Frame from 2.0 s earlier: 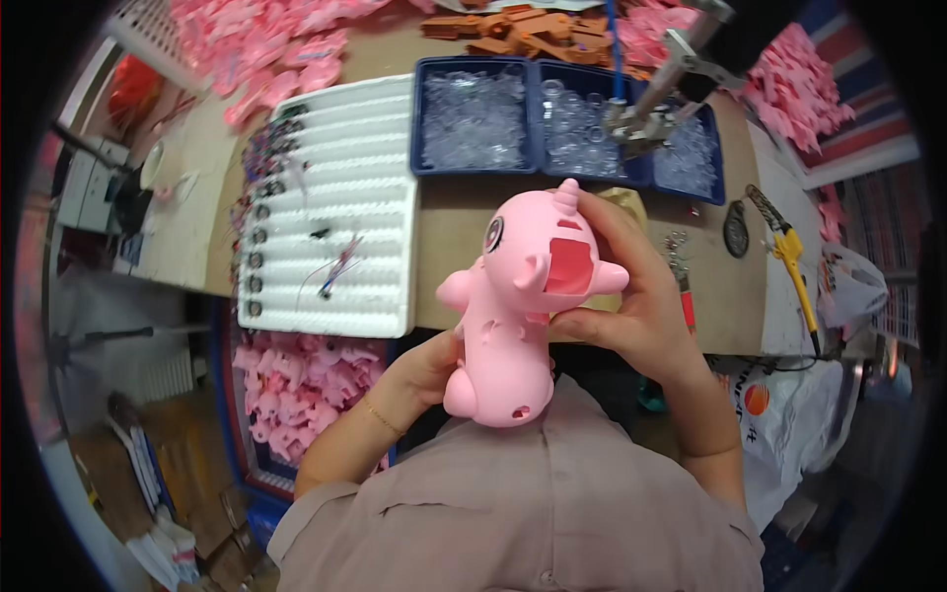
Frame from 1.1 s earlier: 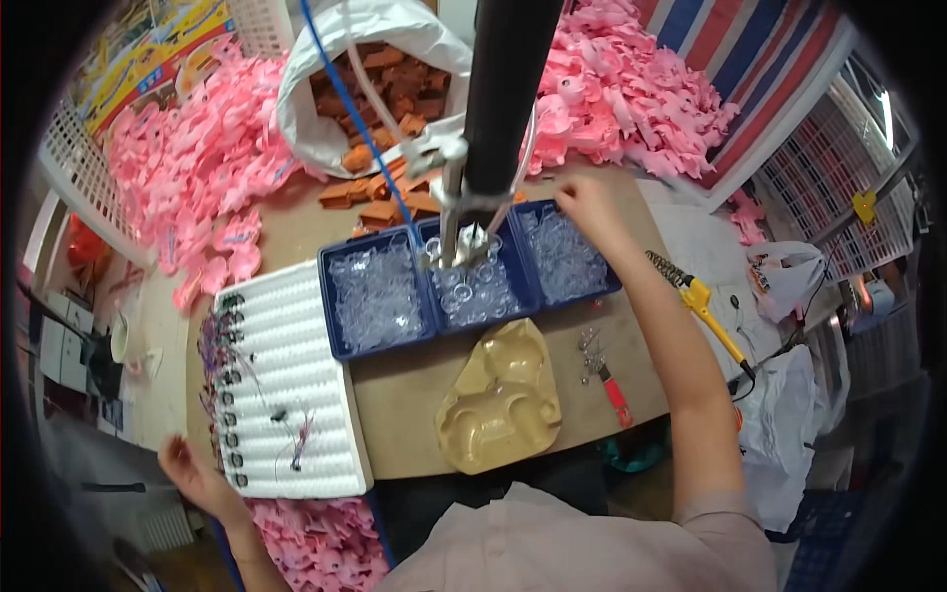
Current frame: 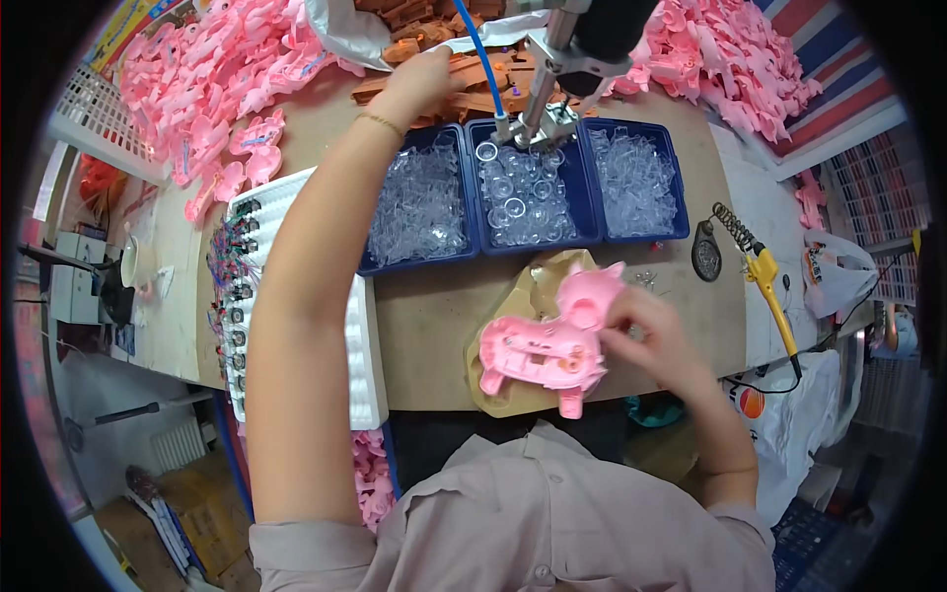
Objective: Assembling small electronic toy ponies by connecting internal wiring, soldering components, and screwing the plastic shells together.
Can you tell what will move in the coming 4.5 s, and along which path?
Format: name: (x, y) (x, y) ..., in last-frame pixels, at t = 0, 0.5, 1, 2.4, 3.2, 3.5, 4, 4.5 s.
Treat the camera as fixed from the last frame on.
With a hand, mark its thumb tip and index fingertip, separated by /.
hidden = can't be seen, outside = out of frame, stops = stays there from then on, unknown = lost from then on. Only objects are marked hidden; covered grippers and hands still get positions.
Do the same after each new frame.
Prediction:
pink pony shell half: (553, 346) (530, 352) (517, 352) stops
orange motor gearbox: hidden (441, 42) (453, 388) (546, 347) stops
wire harness with LEDs and speaker: (301, 378) (301, 378) (301, 378) (301, 378) (418, 381) (487, 383) (476, 386) (484, 452)
left hand: (447, 76)/(435, 63) (447, 60)/(434, 40) (445, 396)/(458, 367) (420, 401)/(414, 389) (428, 409)/(385, 380) (478, 401)/(462, 384) (461, 404)/(464, 386) (466, 462)/(478, 447)
right hand: (609, 330)/(615, 321) (551, 398)/(540, 356) (515, 396)/(502, 380) (597, 345)/(598, 296) (474, 391)/(465, 379) (499, 380)/(509, 376) (486, 474)/(504, 445) (486, 427)/(474, 437)

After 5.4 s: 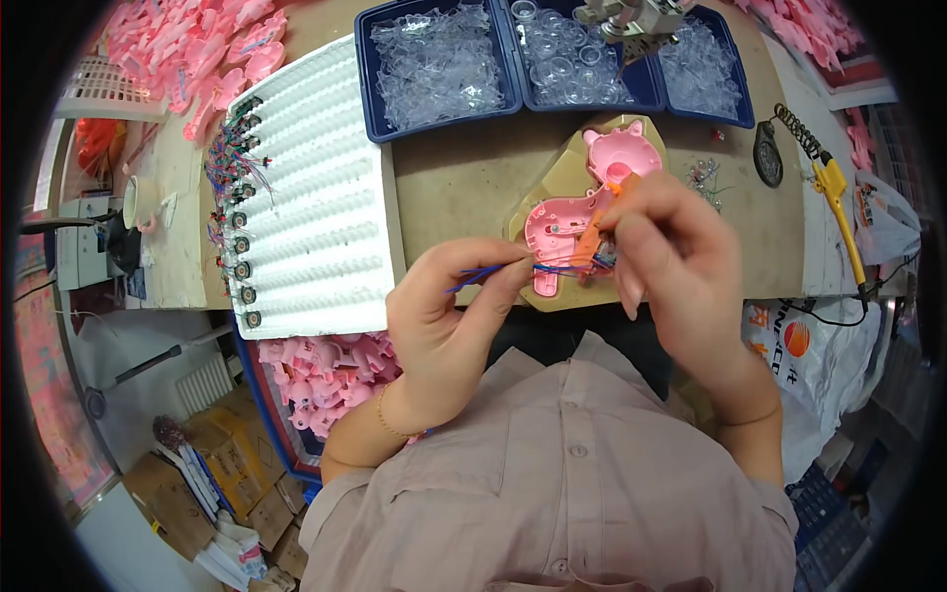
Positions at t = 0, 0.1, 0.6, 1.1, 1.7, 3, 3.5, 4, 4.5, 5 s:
wire harness with LEDs and speaker: (539, 268) (548, 267) (509, 258) (539, 298) (539, 221) (540, 249) (541, 242) (541, 241) (548, 264) (552, 232)
yellow soldering iron: (832, 192) (832, 192) (832, 192) (832, 192) (832, 192) (720, 348) (681, 352) (684, 357) (720, 345) (711, 332)
left hand: (517, 268)/(509, 251) (528, 269)/(523, 252) (487, 255)/(487, 250) (530, 330)/(523, 331) (547, 234)/(543, 219) (580, 283)/(574, 276) (582, 277)/(577, 274) (580, 274)/(574, 269) (578, 275)/(577, 270) (590, 268)/(580, 269)
right hand: (614, 227)/(604, 224) (617, 209)/(605, 207) (595, 175)/(575, 174) (494, 241)/(495, 240) (797, 229)/(796, 218) (720, 411)/(754, 349) (672, 391)/(706, 360) (696, 394)/(684, 336) (757, 365)/(712, 320) (747, 356)/(711, 303)

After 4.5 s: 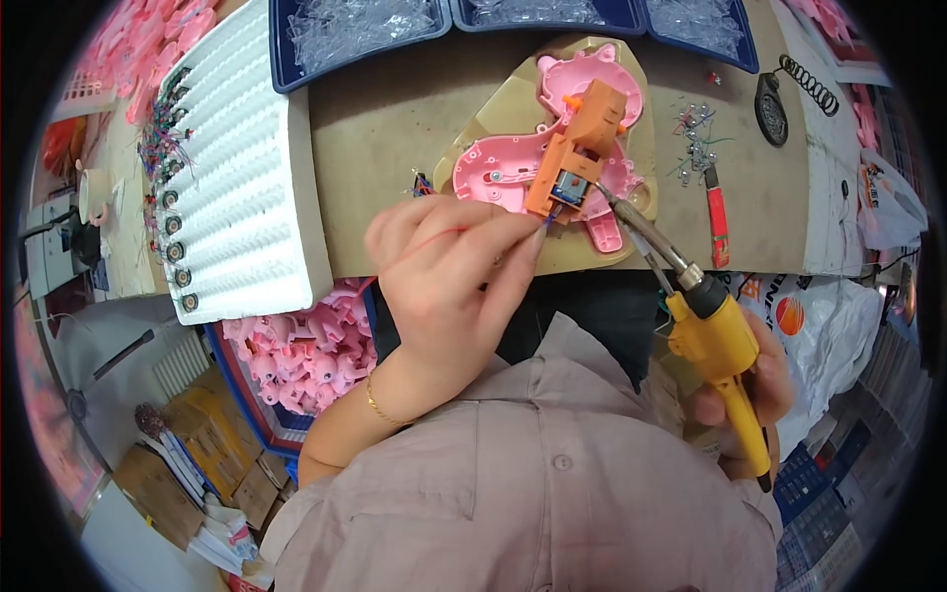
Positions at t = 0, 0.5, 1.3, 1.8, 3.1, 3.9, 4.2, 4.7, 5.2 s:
orange motor gearbox: (579, 151) (579, 151) (579, 151) (579, 151) (579, 151) (579, 151) (579, 151) (579, 151) (554, 166)
wire harness with LEDs and speaker: (481, 222) (489, 181) (489, 166) (490, 163) (484, 211) (484, 211) (481, 213) (475, 264) (475, 264)
yellow soldering iron: (715, 334) (705, 312) (708, 305) (687, 315) (747, 319) (687, 340) (695, 337) (777, 266) (799, 259)
left hand: (525, 236)/(521, 229) (542, 227)/(528, 227) (541, 221)/(523, 222) (541, 218)/(523, 219) (548, 241)/(544, 230) (546, 243)/(539, 237) (544, 243)/(537, 237) (473, 153)/(414, 72) (547, 159)/(545, 142)
right hand: (759, 361)/(703, 295) (747, 350)/(702, 275) (695, 368)/(683, 265) (730, 384)/(708, 294) (723, 415)/(776, 332) (690, 397)/(650, 337) (700, 373)/(658, 324) (782, 314)/(795, 262) (812, 296)/(822, 253)

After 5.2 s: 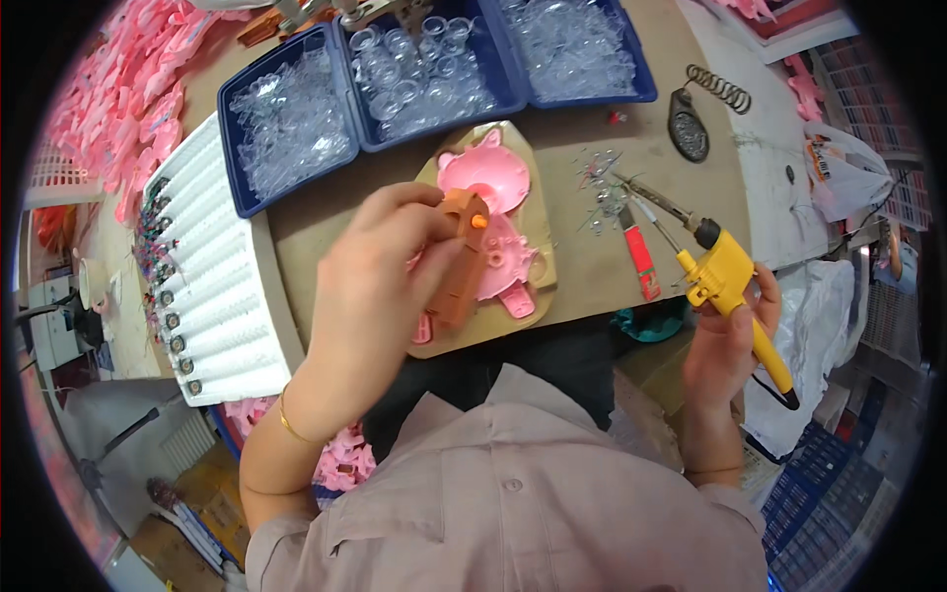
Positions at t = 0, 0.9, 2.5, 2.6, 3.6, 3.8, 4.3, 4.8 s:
orange motor gearbox: (460, 255) (445, 244) (433, 272) (433, 272) (501, 244) (502, 272) hidden hidden
wire harness with LEDs and speaker: (403, 348) (403, 348) (403, 348) (403, 348) (358, 222) (395, 257) (383, 250) (395, 265)
yellow soldering iron: (722, 275) (628, 347) (803, 166) (795, 153) (768, 149) stops
left hand: (449, 253)/(446, 238) (465, 293)/(453, 289) (355, 272)/(353, 255) (357, 264)/(355, 250) (378, 251)/(387, 233) (418, 303)/(414, 275) (392, 319)/(370, 300) (404, 323)/(396, 287)
right hand: (744, 307)/(755, 259) (635, 430)/(682, 348) (804, 178)/(814, 152) (795, 165)/(806, 141) (554, 217)/(562, 195) (525, 251)/(509, 197) (420, 283)/(423, 271) (401, 271)/(389, 233)

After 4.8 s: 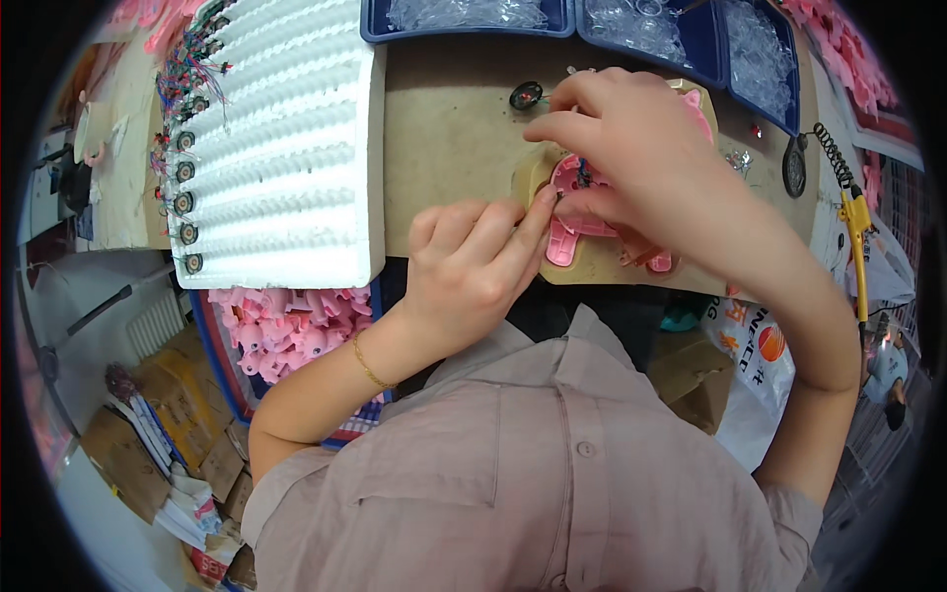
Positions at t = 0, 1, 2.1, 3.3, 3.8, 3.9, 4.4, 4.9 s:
wire harness with LEDs and speaker: (577, 172) (588, 159) (632, 157) (628, 151) (630, 146) (630, 147) (631, 154) (604, 145)
left hand: (524, 238)/(546, 196) (511, 250)/(539, 185) (600, 122)/(596, 114) (610, 163)/(607, 141) (613, 166)/(610, 151) (613, 169)/(611, 154) (603, 171)/(605, 156) (610, 161)/(598, 142)
right hand: (568, 181)/(568, 134) (614, 164)/(604, 121) (689, 132)/(677, 119) (631, 203)/(626, 184) (638, 194)/(633, 177) (636, 201)/(631, 182) (643, 200)/(639, 178) (663, 171)/(649, 162)

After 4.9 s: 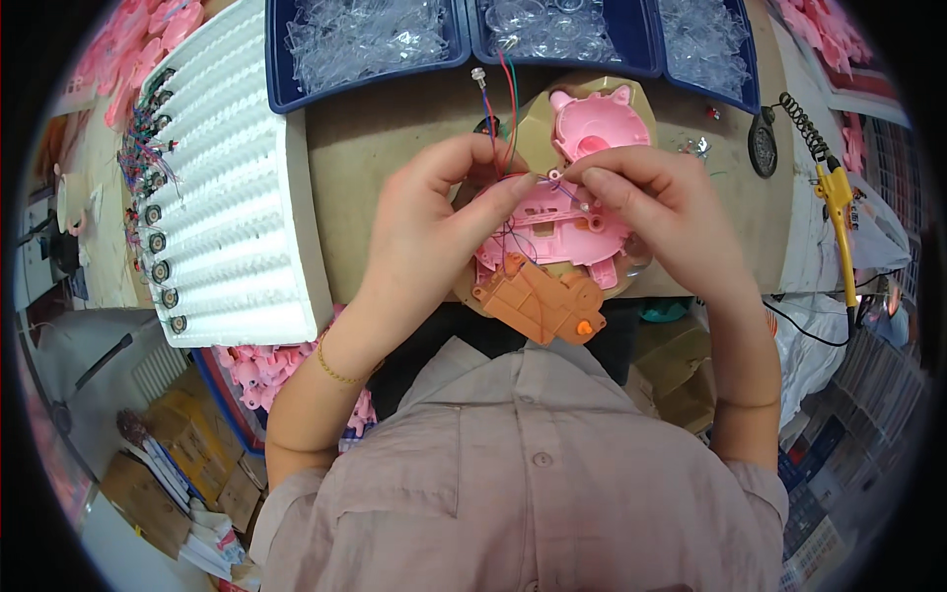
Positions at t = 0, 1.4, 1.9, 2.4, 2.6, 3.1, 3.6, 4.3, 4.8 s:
wire harness with LEDs and speaker: (511, 175) (514, 212) (514, 204) (512, 204) (512, 203) (512, 203) (518, 182) stops
left hand: (524, 187)/(513, 168) (506, 291)/(535, 283) (511, 291)/(526, 271) (522, 295)/(521, 278) (528, 291)/(524, 280) (536, 288)/(520, 275) (546, 228)/(525, 227) (538, 250)/(538, 234) (546, 260)/(539, 256)
right hand: (589, 186)/(575, 178) (548, 268)/(537, 269) (536, 259)/(529, 271) (552, 291)/(532, 268) (556, 281)/(537, 262) (556, 275)/(553, 265) (571, 252)/(571, 242) (566, 242)/(566, 239) (569, 250)/(572, 243)

